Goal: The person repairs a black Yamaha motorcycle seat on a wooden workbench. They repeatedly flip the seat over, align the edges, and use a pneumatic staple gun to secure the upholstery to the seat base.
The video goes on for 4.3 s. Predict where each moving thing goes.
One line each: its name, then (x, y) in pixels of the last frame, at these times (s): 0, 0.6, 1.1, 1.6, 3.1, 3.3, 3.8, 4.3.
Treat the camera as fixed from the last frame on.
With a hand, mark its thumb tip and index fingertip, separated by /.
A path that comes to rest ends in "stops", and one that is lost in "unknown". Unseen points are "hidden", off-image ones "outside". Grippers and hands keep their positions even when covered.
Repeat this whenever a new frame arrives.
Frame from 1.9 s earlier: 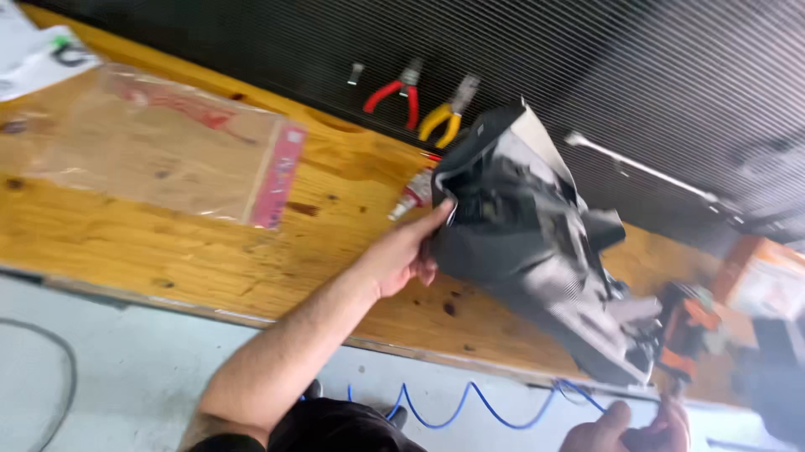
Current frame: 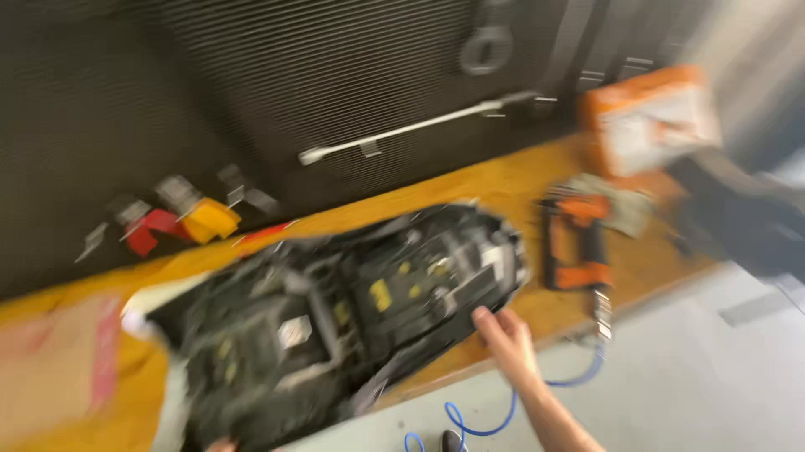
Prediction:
black Yamaha motorcycle seat: (324, 326) (339, 292) (363, 304) (299, 321) (289, 341) (278, 346) (283, 338) (276, 342)
small screwdriver with red-tipped handle: hidden hidden hidden hidden (379, 414) (372, 417) (354, 400) (357, 400)
left hand: (233, 423)/(235, 421) (283, 425)/(239, 427) (324, 392)/(295, 387) (289, 434)/(248, 435) (347, 414)/(329, 390) (342, 422)/(308, 386) (348, 404)/(321, 347) (329, 386)/(310, 352)
right hand: (479, 312)/(486, 334) (462, 286)/(477, 298) unknown

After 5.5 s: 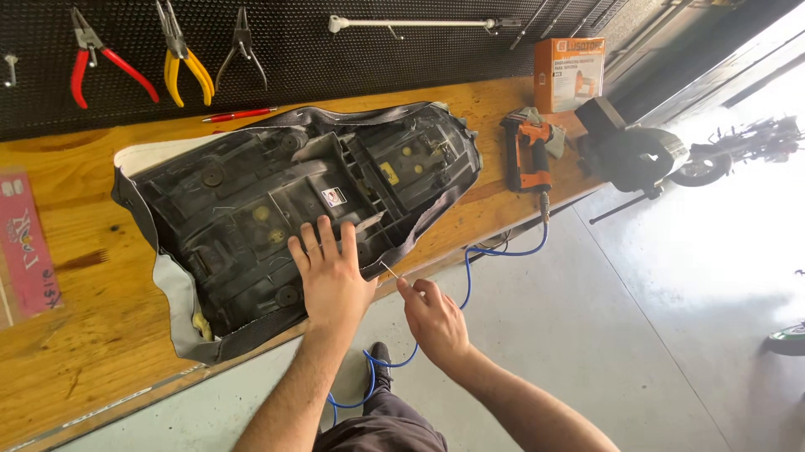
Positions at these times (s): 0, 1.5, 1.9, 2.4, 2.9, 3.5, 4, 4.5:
black Yamaha motorcycle seat: (299, 221) (349, 199) (378, 186) (373, 191) (371, 181) (373, 176) (356, 182) (370, 172)
small screwdriver with red-tipped handle: (401, 280) hidden (485, 189) stops
left hand: (374, 265)/(345, 224) (390, 276)/(349, 219) (409, 252)/(390, 232) (410, 248)/(395, 242) (404, 237)/(391, 242) (399, 227)/(390, 233) (384, 233)/(375, 236) (426, 252)/(429, 234)
right hand: (410, 299)/(401, 285) (442, 258)/(432, 245) (487, 196)/(491, 203) (473, 181)/(485, 170) (415, 236)/(405, 230) (415, 231)/(406, 225) (395, 231)/(388, 222) (391, 230)/(386, 223)

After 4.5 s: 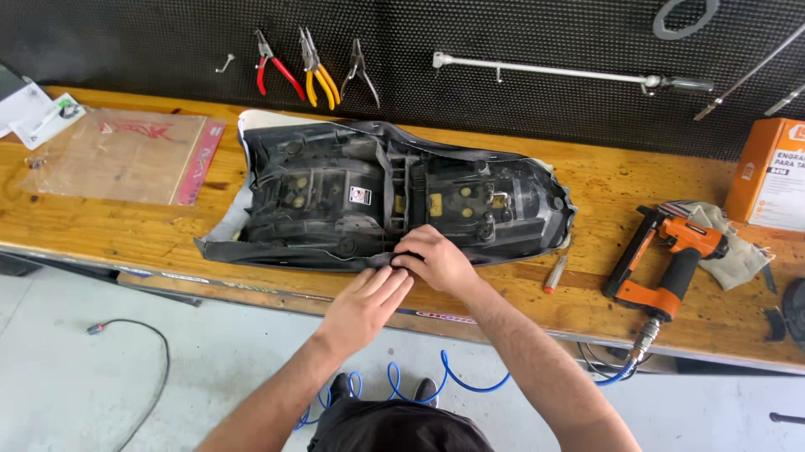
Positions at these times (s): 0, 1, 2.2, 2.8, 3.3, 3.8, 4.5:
black Yamaha motorcycle seat: (387, 198) (384, 202) (382, 201) (381, 201) (383, 198) (381, 199) (348, 221)
left hand: (397, 296)/(411, 280) (391, 280)/(402, 272) (396, 279)/(412, 269) (408, 279)/(405, 272) (385, 278)/(381, 265) (378, 280)/(374, 271) (360, 170)/(362, 168)
right hand: (396, 261)/(394, 253) (422, 285)/(425, 268) (418, 278)/(422, 269) (421, 277)/(424, 268) (388, 271)/(391, 261) (387, 283)/(391, 268) (397, 168)/(392, 158)

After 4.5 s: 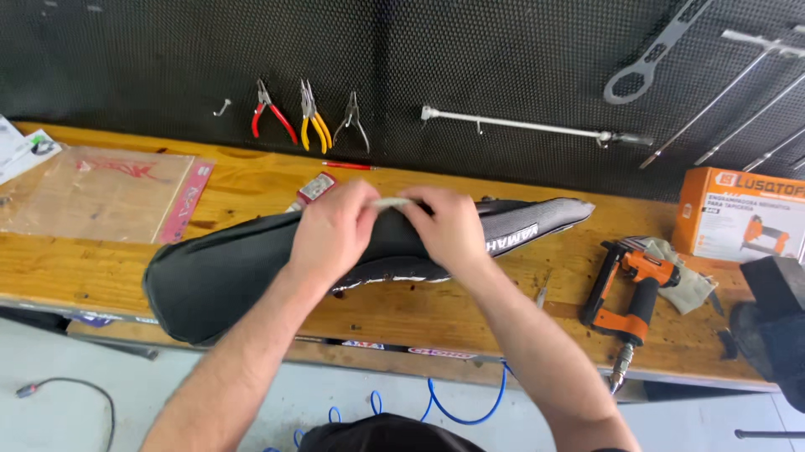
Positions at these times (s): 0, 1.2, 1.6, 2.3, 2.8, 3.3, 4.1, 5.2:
black Yamaha motorcycle seat: (358, 251) (358, 220) (356, 220) (354, 219) (354, 206) (347, 202) (348, 214) (349, 214)
left hand: (372, 204)/(375, 202) (371, 144)/(367, 143) (384, 149)/(371, 149) (335, 165)/(319, 156) (310, 139)/(301, 140) (302, 145)/(304, 130) (321, 152)/(310, 146) (348, 143)/(342, 152)
right hand: (404, 203)/(400, 194) (404, 149)/(406, 142) (397, 148)/(403, 150) (395, 148)/(410, 144) (351, 135)/(350, 125) (326, 133)/(329, 130) (327, 151)/(346, 156) (367, 128)/(377, 130)

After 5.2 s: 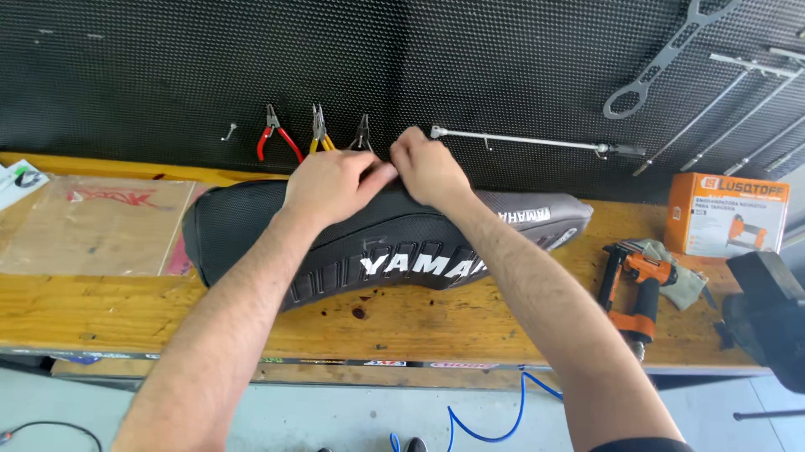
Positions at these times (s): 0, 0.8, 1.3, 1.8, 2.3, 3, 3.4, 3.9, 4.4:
black Yamaha motorcycle seat: (380, 236) (381, 251) (404, 267) (399, 277) stops
left hand: (387, 169)/(375, 177) (396, 215)/(377, 213) (397, 329)/(412, 321) (401, 350)/(401, 342) (403, 352)/(404, 343) (406, 354)/(403, 342) (384, 344)/(417, 342) (404, 361)/(418, 344) (409, 360)/(422, 342)
right hand: (391, 151)/(398, 151) (398, 255)/(415, 201) (397, 329)/(418, 324) (440, 352)/(464, 325) (425, 356)/(435, 323) (425, 336)/(442, 331) (421, 339)/(442, 322) (418, 346)/(430, 285) (415, 335)/(430, 289)

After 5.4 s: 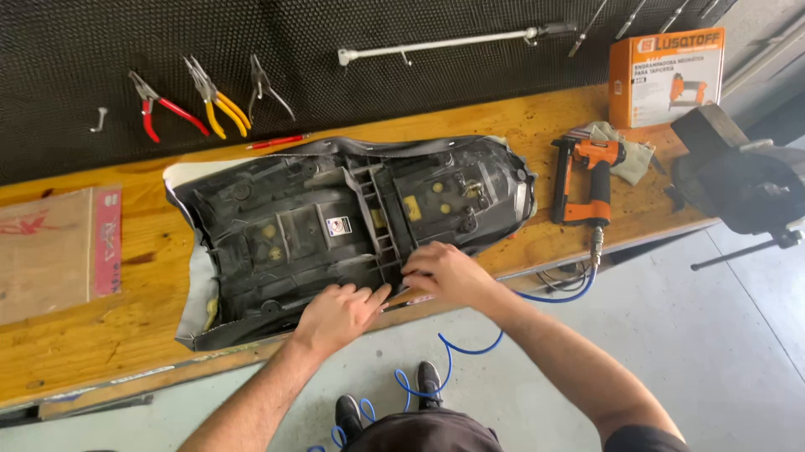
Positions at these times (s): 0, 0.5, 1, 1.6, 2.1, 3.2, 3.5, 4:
black Yamaha motorcycle seat: (348, 232) (348, 235) (345, 232) (340, 236) (325, 240) stops
orange and black pneumatic staple gun: (585, 180) (585, 180) (585, 180) (585, 180) (580, 173) (451, 326) (440, 313) (429, 292)
right hand: (402, 281)/(405, 275) (403, 289)/(403, 284) (401, 277)/(404, 271) (400, 281)/(400, 258) (581, 172)/(620, 177) (445, 329)/(453, 337) (423, 314)/(443, 328) (411, 299)/(434, 309)

